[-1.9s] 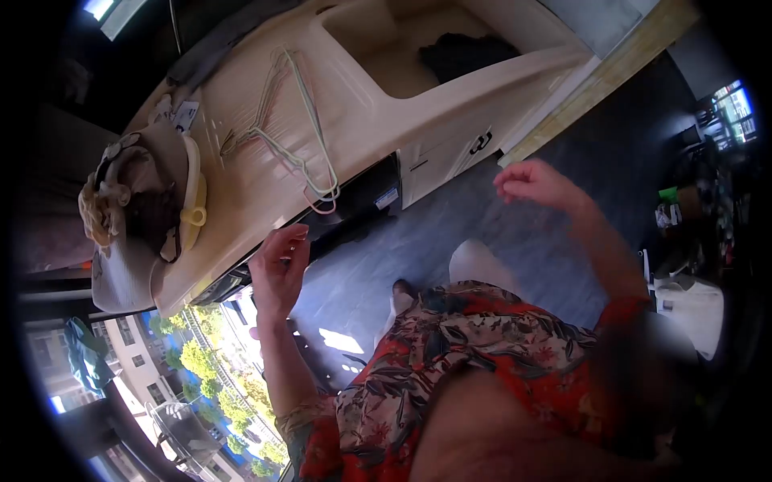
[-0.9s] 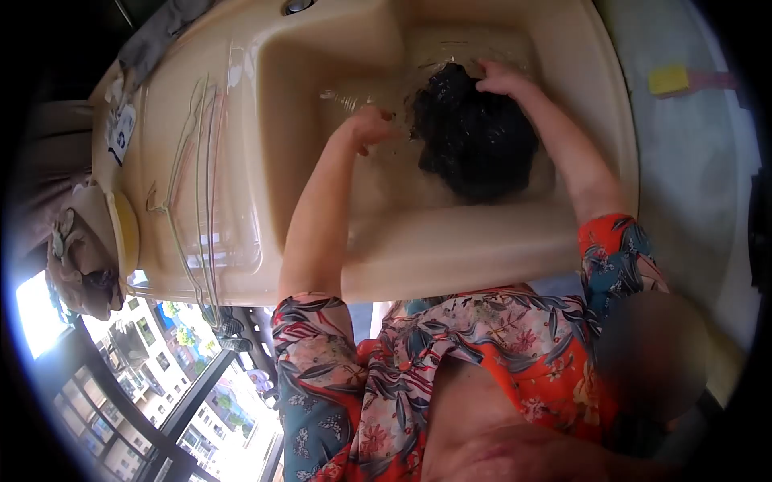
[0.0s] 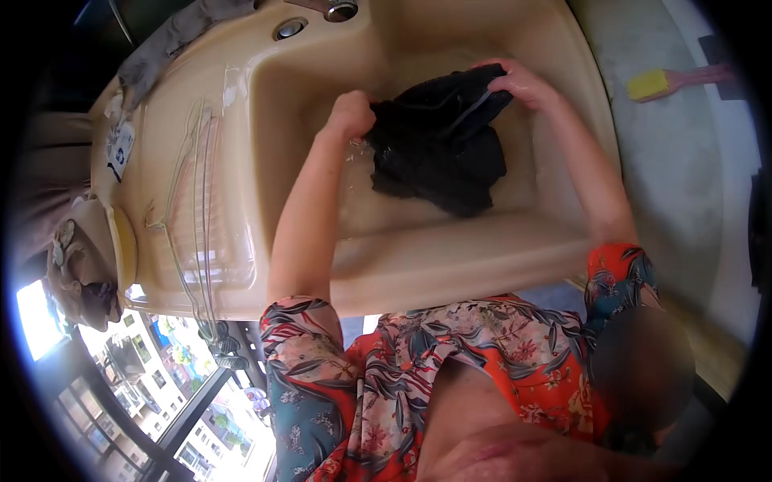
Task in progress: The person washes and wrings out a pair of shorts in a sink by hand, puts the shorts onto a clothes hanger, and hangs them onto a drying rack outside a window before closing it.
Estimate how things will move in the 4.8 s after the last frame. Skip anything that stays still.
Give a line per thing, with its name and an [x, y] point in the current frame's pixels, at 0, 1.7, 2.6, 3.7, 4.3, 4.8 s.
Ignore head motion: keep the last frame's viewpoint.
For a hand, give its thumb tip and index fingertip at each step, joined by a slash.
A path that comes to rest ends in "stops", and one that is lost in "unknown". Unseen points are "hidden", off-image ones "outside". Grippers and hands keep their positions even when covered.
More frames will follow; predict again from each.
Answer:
dark grey shorts: [437, 139] hidden [383, 157] [443, 112] [442, 132] [435, 150]

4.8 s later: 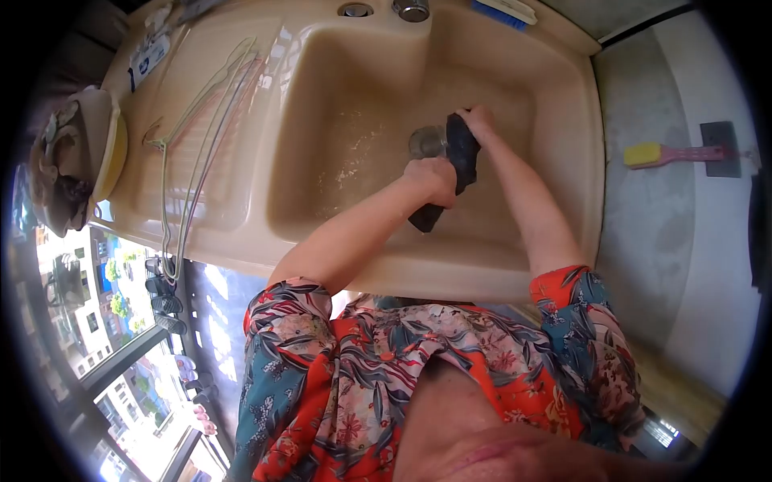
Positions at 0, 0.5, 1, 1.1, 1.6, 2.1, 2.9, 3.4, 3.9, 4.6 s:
dark grey shorts: [458, 157] [474, 130] [456, 125] [444, 108] [419, 97] [416, 105] [430, 109] [431, 158] [420, 77] [424, 86]
left hand: [447, 201]/[438, 174] [454, 123]/[497, 139] [438, 158]/[424, 127] [421, 144]/[402, 120] [430, 117]/[426, 97] [368, 51]/[419, 68] [385, 63]/[385, 58] [512, 193]/[512, 179] [341, 48]/[352, 51] [357, 39]/[374, 43]
right hand: [455, 108]/[466, 114] [566, 85]/[527, 48] [482, 73]/[486, 70] [478, 63]/[485, 60] [432, 73]/[439, 65] [426, 146]/[432, 143] [493, 81]/[491, 77] [387, 122]/[384, 127] [487, 63]/[472, 39] [490, 49]/[485, 41]

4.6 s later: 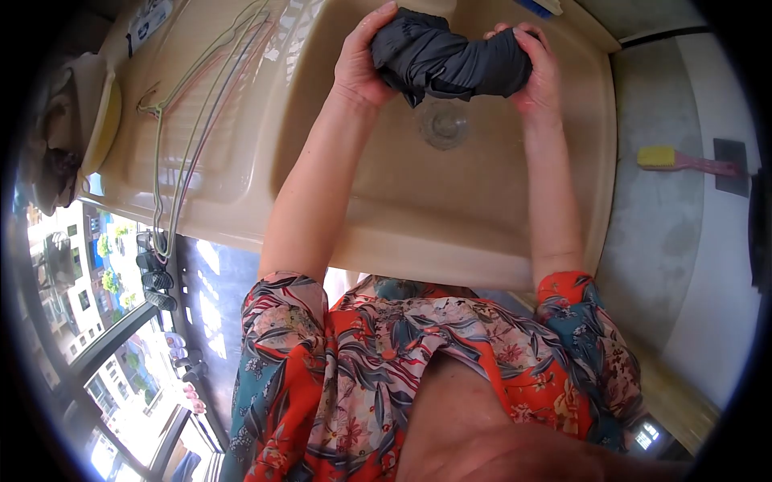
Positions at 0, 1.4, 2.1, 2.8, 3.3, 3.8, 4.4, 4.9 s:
dark grey shorts: [449, 63] [502, 88] [456, 132] [460, 133] [456, 134] [456, 133] [453, 137] [480, 119]
left hand: [383, 8]/[400, 14] [404, 27]/[417, 34] [554, 167]/[552, 156] [550, 189]/[543, 179] [538, 171]/[535, 163] [539, 169]/[540, 159] [539, 164]/[544, 152] [545, 181]/[557, 168]
right hand: [519, 34]/[514, 25] [544, 108]/[553, 48] [433, 81]/[428, 99] [402, 95]/[401, 99] [393, 103]/[394, 108] [393, 107]/[393, 114] [393, 111]/[393, 118] [466, 61]/[466, 65]

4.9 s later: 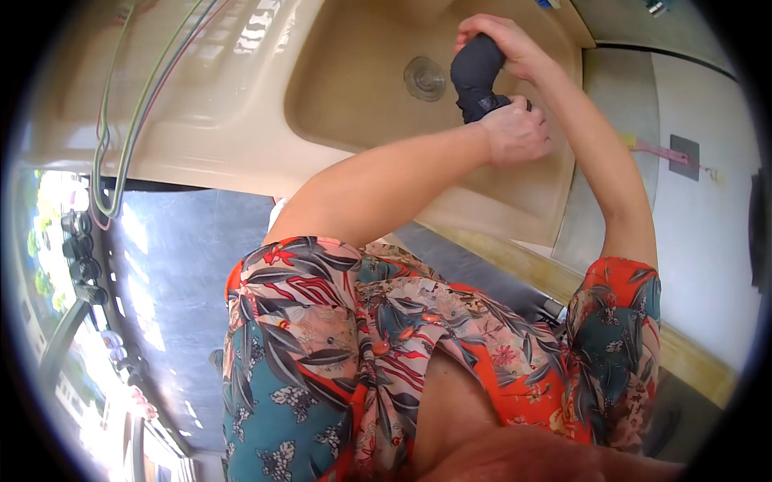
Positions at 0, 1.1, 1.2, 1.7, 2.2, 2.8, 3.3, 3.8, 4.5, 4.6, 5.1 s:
dark grey shorts: [476, 82] [374, 123] [365, 107] [311, 159] [258, 202] [269, 157] [312, 82] [300, 118] [395, 102] [421, 98] [411, 75]
left hand: [530, 145]/[540, 136] [351, 131]/[320, 76] [316, 125]/[297, 81] [274, 143]/[256, 130] [186, 318]/[178, 325] [270, 234]/[226, 207] [263, 117]/[257, 111] [395, 69]/[396, 39] [564, 225]/[593, 165] [573, 234]/[604, 173] [369, 55]/[351, 23]
right hand: [477, 28]/[473, 31] [404, 116]/[384, 86] [383, 131]/[358, 103] [321, 151]/[295, 128] [382, 12]/outside [248, 57]/[237, 74] [343, 55]/[298, 71] [336, 115]/[322, 103] [327, 59]/[305, 54] [321, 52]/[299, 49] [356, 28]/[336, 29]

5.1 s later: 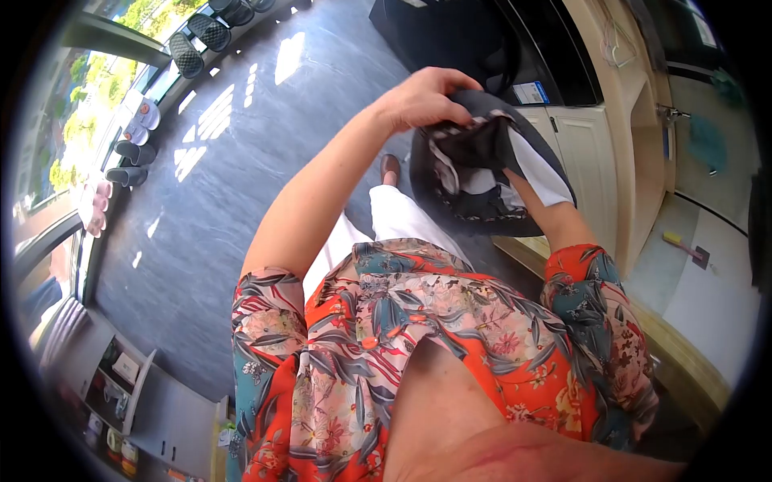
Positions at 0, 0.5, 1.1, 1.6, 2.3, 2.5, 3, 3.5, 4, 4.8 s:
dark grey shorts: [482, 163] [401, 135] [385, 111] [307, 109] [364, 82] [388, 54] [351, 83] [337, 85] [385, 115] [362, 136]
left hand: [468, 122]/[473, 98] [406, 140]/[375, 122] [310, 124]/[320, 106] [377, 129]/[382, 75] [291, 79]/[276, 51] [262, 109]/[252, 80] [224, 128]/[218, 122] [346, 144]/[339, 121] [396, 111]/[420, 96] [279, 130]/[294, 80]
right hand: [474, 105]/[461, 98] [414, 108]/[392, 114] [481, 93]/[460, 86] [391, 159]/[384, 138] [482, 64]/[483, 46] [561, 30]/[550, 10] [498, 48]/[480, 39] [352, 16]/[330, 12] [386, 149]/[372, 153] [427, 94]/[400, 97]

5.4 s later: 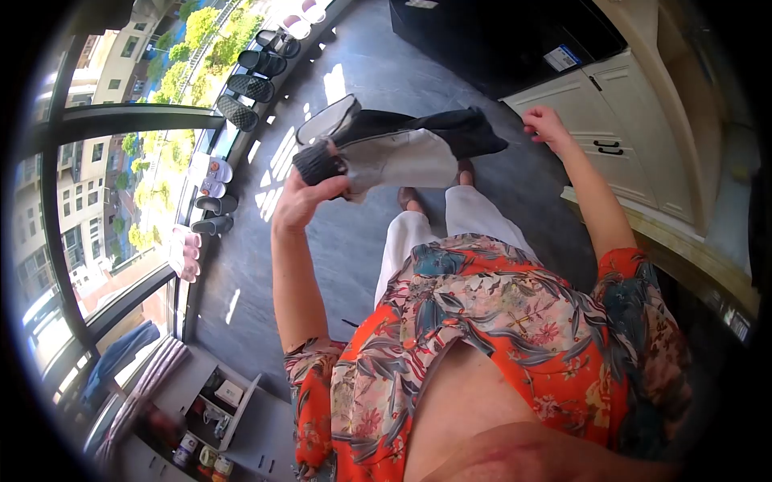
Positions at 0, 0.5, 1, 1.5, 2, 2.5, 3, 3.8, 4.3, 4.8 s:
dark grey shorts: [392, 145] [394, 192] [393, 201] [398, 171] [418, 123] [403, 83] [343, 72] [381, 67] [427, 55] [341, 33]
left hand: [341, 182]/[339, 151] [410, 241]/[409, 242] [396, 269]/[396, 269] [399, 231]/[403, 213] [394, 152]/[366, 146] [292, 119]/[296, 104] [204, 147]/[211, 126] [285, 73]/[292, 68] [339, 26]/[331, 2] [170, 27]/[173, 19]
right hand: [522, 119]/[523, 120] [403, 173]/[387, 151] [441, 173]/[449, 190] [436, 132]/[432, 132] [430, 96]/[413, 95] [518, 7]/outside outside outside [522, 42]/[514, 37] [490, 21]/[475, 8]

